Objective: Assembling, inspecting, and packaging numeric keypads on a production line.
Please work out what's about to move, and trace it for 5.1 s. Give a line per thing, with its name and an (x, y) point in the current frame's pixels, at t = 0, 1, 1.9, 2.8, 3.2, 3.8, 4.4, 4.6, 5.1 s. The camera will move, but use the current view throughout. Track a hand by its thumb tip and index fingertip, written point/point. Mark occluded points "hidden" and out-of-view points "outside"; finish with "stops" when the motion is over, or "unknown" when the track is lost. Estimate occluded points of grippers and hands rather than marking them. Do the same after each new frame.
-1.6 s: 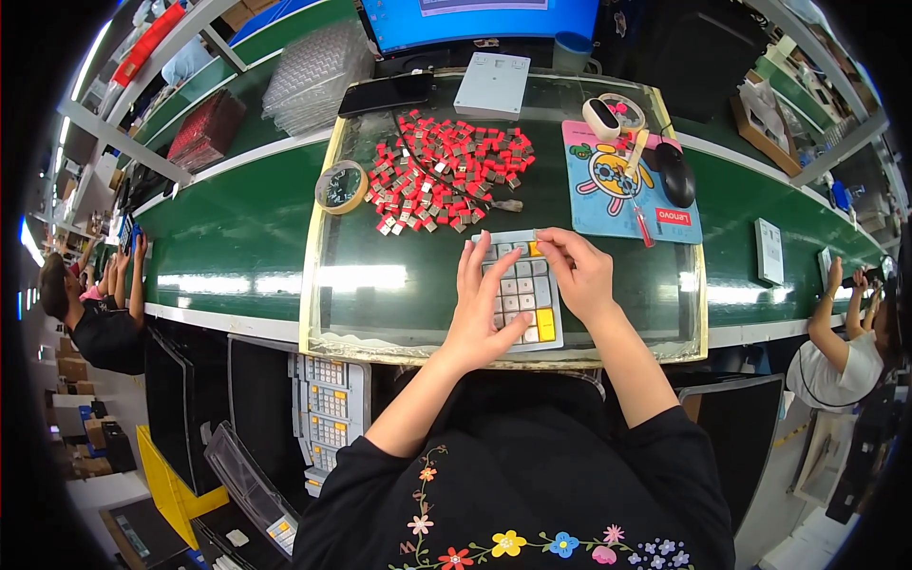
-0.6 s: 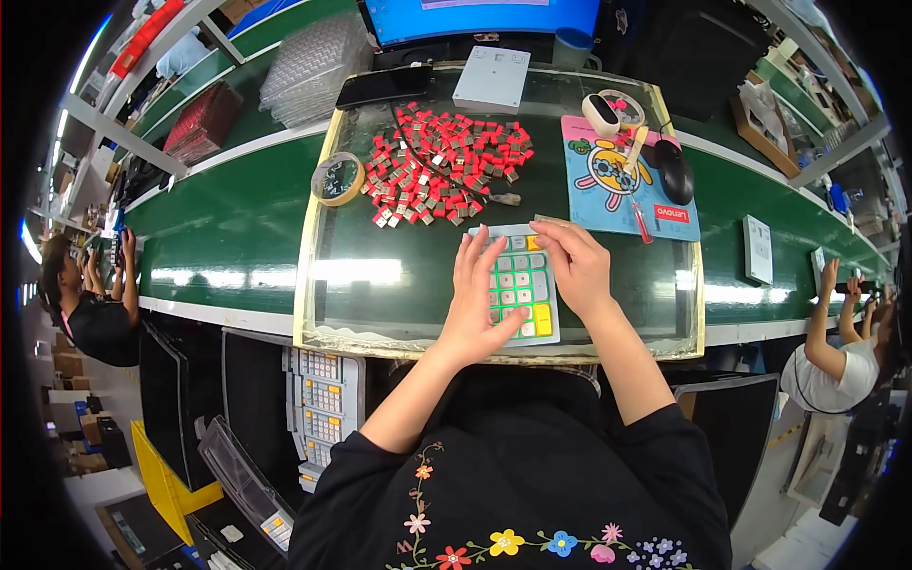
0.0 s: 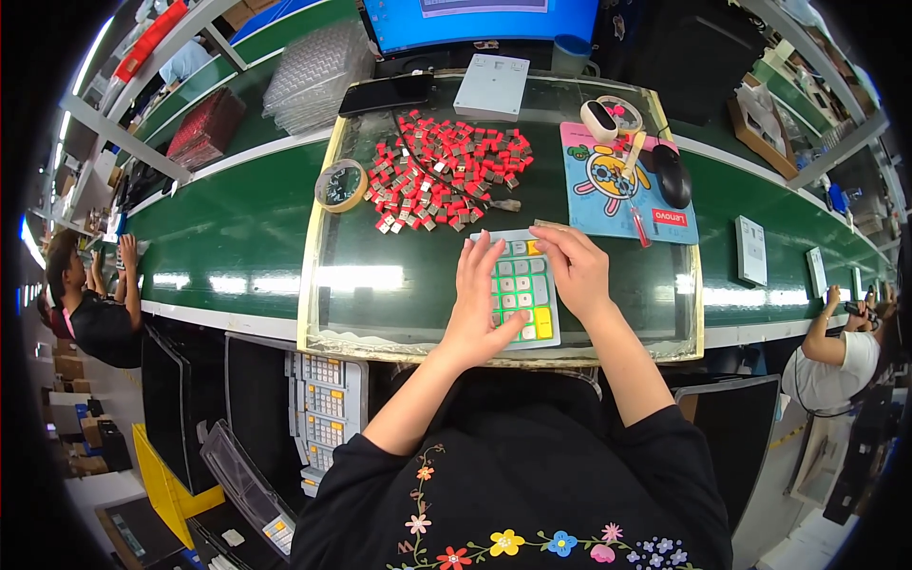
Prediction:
grey numeric keypad with yellow keys: (517, 289) (517, 289) (517, 289) (520, 287) (520, 289) (517, 285) (516, 286) (520, 285) (570, 291)
red-capped USB dongle: hidden (532, 213) (521, 206) (521, 206) (521, 206) (521, 206) (521, 206) (521, 206) (519, 192)
right hand: (545, 246)/(535, 231) (544, 221)/(539, 212) (635, 172)/(650, 153) (514, 290)/(520, 238) (486, 289)/(503, 235) (466, 367)/(469, 310) (473, 318)/(485, 266) (480, 320)/(497, 262) (570, 300)/(586, 231)

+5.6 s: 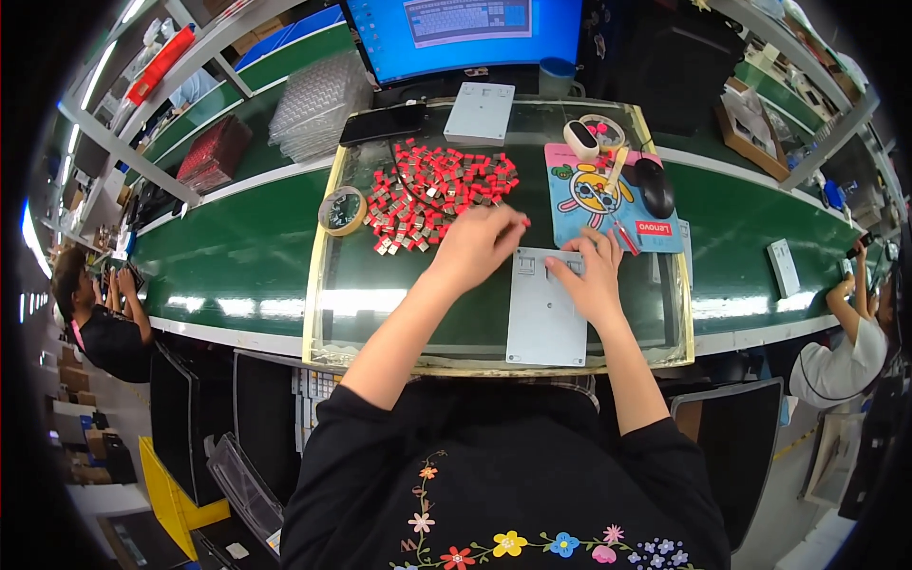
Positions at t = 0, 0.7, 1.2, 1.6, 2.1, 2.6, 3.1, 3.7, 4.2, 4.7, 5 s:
grey numeric keypad with yellow keys: (547, 306) (545, 309) (546, 313) (547, 313) (568, 288) (353, 352) (293, 474) (301, 480) (314, 472) stops
grey numeric keypad with yellow keys: (684, 252) hidden hidden hidden hidden hidden hidden hidden hidden (768, 270) (799, 243)
red-capped USB dongle: (526, 222) (551, 265) (552, 266) hidden hidden hidden hidden hidden hidden hidden hidden
left hand: (513, 232)/(515, 222) (548, 280)/(547, 269) (552, 275)/(554, 262) (550, 276)/(559, 263) (590, 321)/(561, 262) (391, 385)/(349, 333) (304, 466)/(293, 473) (295, 490)/(295, 476) (316, 468)/(303, 467) (322, 472)/(315, 465) (328, 463)/(323, 455)
right hand: (551, 261)/(568, 250) (596, 246)/(593, 238) (685, 258)/(683, 255) (668, 247)/(667, 243) (693, 264)/(684, 254) (694, 255)/(688, 246) (713, 284)/(713, 270) (707, 247)/(708, 225) (699, 262)/(699, 225) (756, 291)/(766, 263) (769, 284)/(781, 269)

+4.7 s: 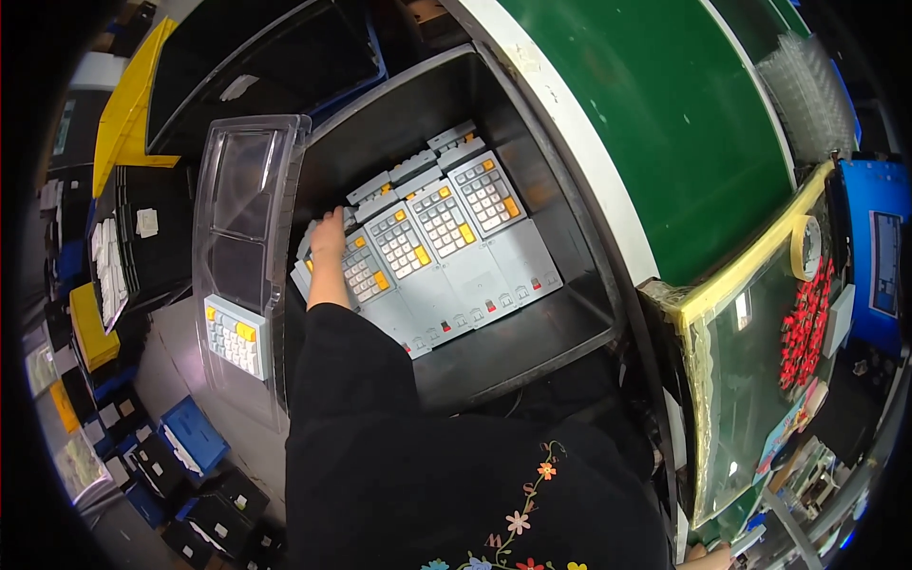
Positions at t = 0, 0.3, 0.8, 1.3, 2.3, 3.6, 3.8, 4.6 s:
grey numeric keypad with yellow keys: (741, 543) (750, 548) (766, 469) (730, 425) (728, 432) (729, 421) stops
left hand: (336, 228)/(336, 211) (354, 226)/(356, 211) (584, 240)/(614, 231) (760, 417)/(769, 392) (720, 447)/(746, 433) (696, 459)/(718, 454) stops
right hand: (731, 542)/(743, 538) (727, 539)/(733, 540) (754, 488)/(768, 451) (774, 406)/(789, 395) (763, 399)/(766, 397) (746, 430)/(765, 424) stops

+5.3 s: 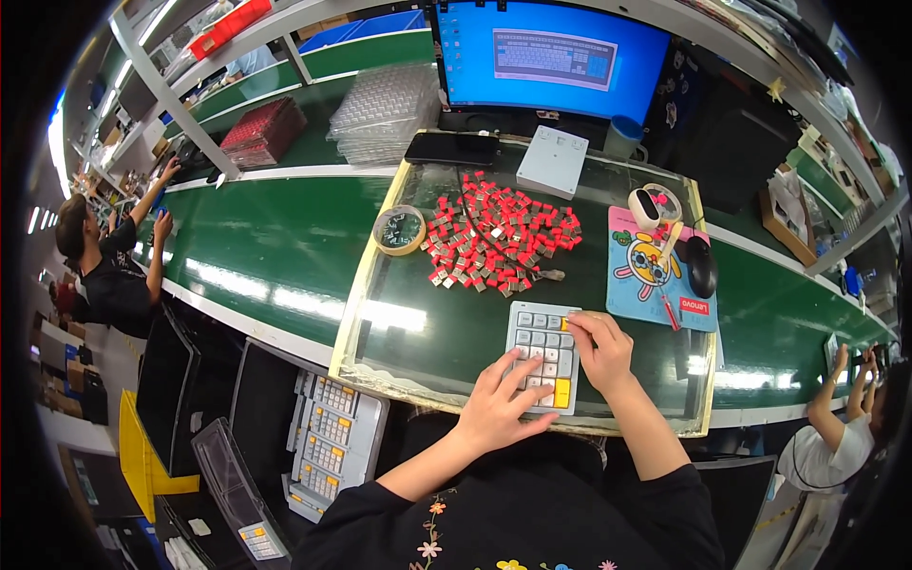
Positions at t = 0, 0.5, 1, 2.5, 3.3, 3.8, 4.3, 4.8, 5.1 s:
grey numeric keypad with yellow keys: (542, 356) (541, 359) (557, 343) (534, 354) (541, 354) stops
black USB extension cable: (487, 247) (487, 247) hidden (504, 222) (491, 249) stops
left hand: (548, 408)/(548, 386) (550, 405)/(550, 383) (557, 403)/(545, 383) (543, 285)/(546, 275) (527, 413)/(510, 330) unknown
right hand: (573, 326)/(570, 314) (577, 320)/(575, 309) (592, 312)/(590, 296) (558, 297)/(565, 293) (674, 268)/(694, 248) (558, 320)/(580, 274) (518, 429)/(535, 384) (498, 386)/(513, 337) (485, 371)/(496, 318)

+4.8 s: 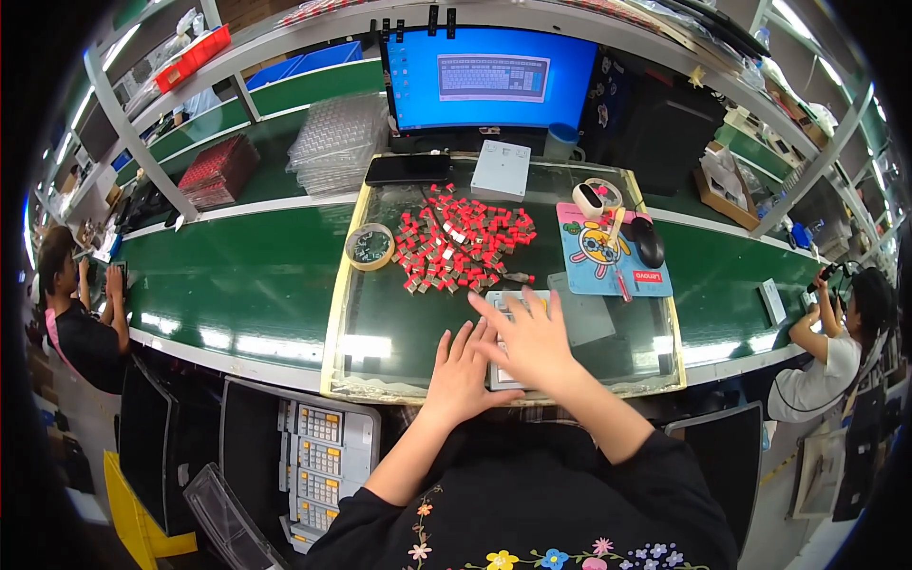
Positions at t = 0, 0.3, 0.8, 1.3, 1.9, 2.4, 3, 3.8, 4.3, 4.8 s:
grey numeric keypad with yellow keys: (520, 339) (516, 339) (518, 335) (549, 330) (544, 338) (541, 345) (547, 352) (549, 357) (601, 309) (659, 296)
red-capped USB dongle: (532, 279) (532, 279) (532, 279) hidden hidden (548, 265) (562, 306) hidden hidden hidden
left hand: (511, 391)/(492, 329) (505, 387)/(487, 330) (495, 372)/(475, 314) (506, 266)/(513, 255) (522, 256)/(519, 251) (539, 276)/(542, 269) (559, 313)/(558, 304) (558, 344)/(551, 315) (282, 410)/(267, 402) (302, 523)/(298, 524)
right hand: (485, 375)/(491, 326) (470, 362)/(472, 313) (480, 363)/(493, 316) (539, 357)/(560, 298) (556, 301)/(568, 294) (556, 302)/(565, 299) (576, 292)/(568, 297) (563, 302)/(568, 302) (608, 277)/(609, 269) (644, 269)/(651, 260)

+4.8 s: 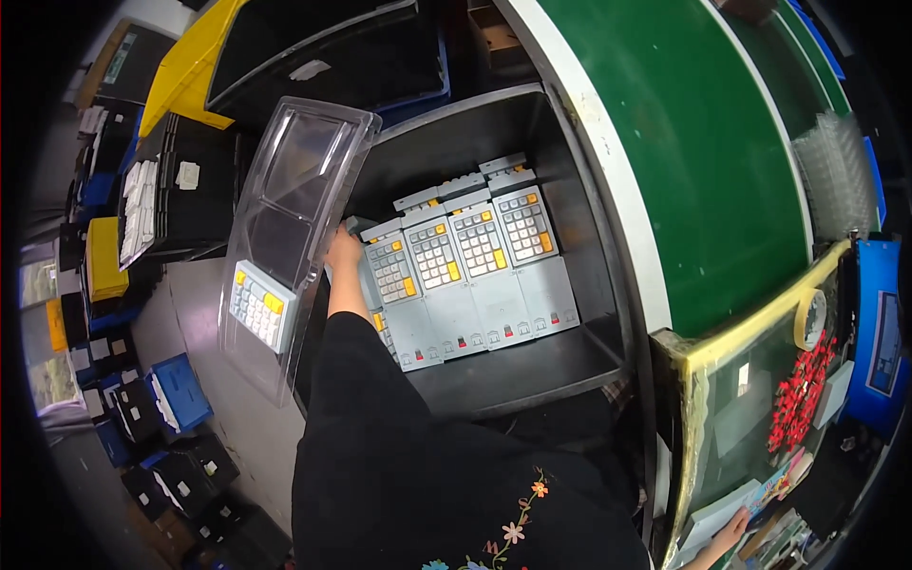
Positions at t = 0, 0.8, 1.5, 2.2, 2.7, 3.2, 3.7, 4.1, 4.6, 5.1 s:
grey numeric keypad with yellow keys: (717, 519) (728, 522) (377, 218) (321, 234) (322, 243) (336, 249) hidden hidden hidden hidden
grey numeric keypad with yellow keys: (733, 376) (733, 376) (733, 376) (733, 376) (733, 376) (733, 376) (733, 376) (691, 269) (689, 236) hidden
left hand: (351, 235)/(344, 228) (466, 222)/(465, 208) (368, 256)/(379, 231) (304, 244)/(304, 237) (301, 252)/(301, 245) (320, 229)/(320, 228) (703, 284)/(719, 261) (704, 227)/(707, 206) (640, 186)/(629, 158) (755, 416)/(779, 414)
right hand: (742, 511)/(744, 507) (752, 537)/(771, 515) (692, 429)/(709, 415) (677, 428)/(684, 417) (675, 428)/(680, 417) (667, 428)/(674, 416) (676, 437)/(685, 432) (747, 468)/(755, 466) (780, 442)/(784, 443) (763, 496)/(768, 501)

